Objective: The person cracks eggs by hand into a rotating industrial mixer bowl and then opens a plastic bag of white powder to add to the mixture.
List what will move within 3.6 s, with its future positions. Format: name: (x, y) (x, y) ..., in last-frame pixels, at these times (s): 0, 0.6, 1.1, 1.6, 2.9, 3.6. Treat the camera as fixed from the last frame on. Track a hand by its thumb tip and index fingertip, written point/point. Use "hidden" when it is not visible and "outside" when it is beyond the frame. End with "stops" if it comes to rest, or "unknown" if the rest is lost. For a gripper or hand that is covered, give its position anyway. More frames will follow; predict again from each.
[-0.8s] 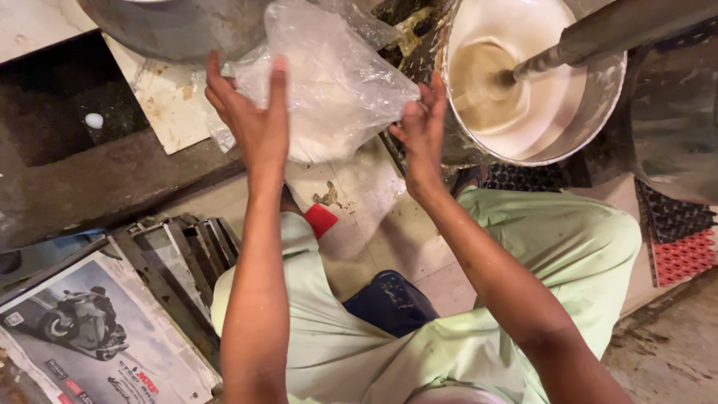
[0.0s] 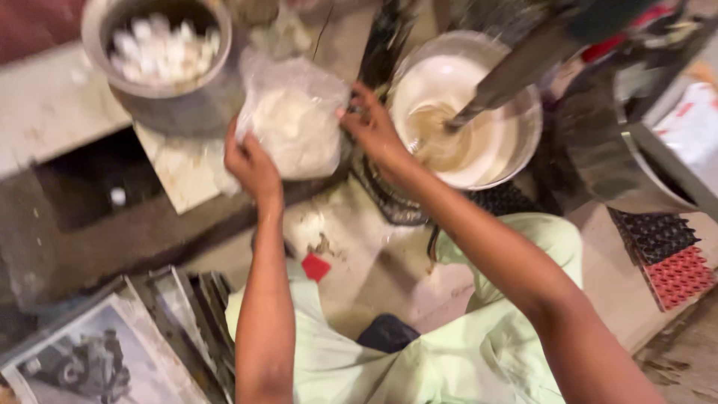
clear plastic bag of white powder: (294, 118) (395, 78) (395, 78) (395, 78) hidden hidden
left hand: (248, 134)/(239, 116) (542, 23)/outside outside outside (601, 122)/(573, 49) (673, 241)/outside
right hand: (341, 114)/(349, 90) outside unknown

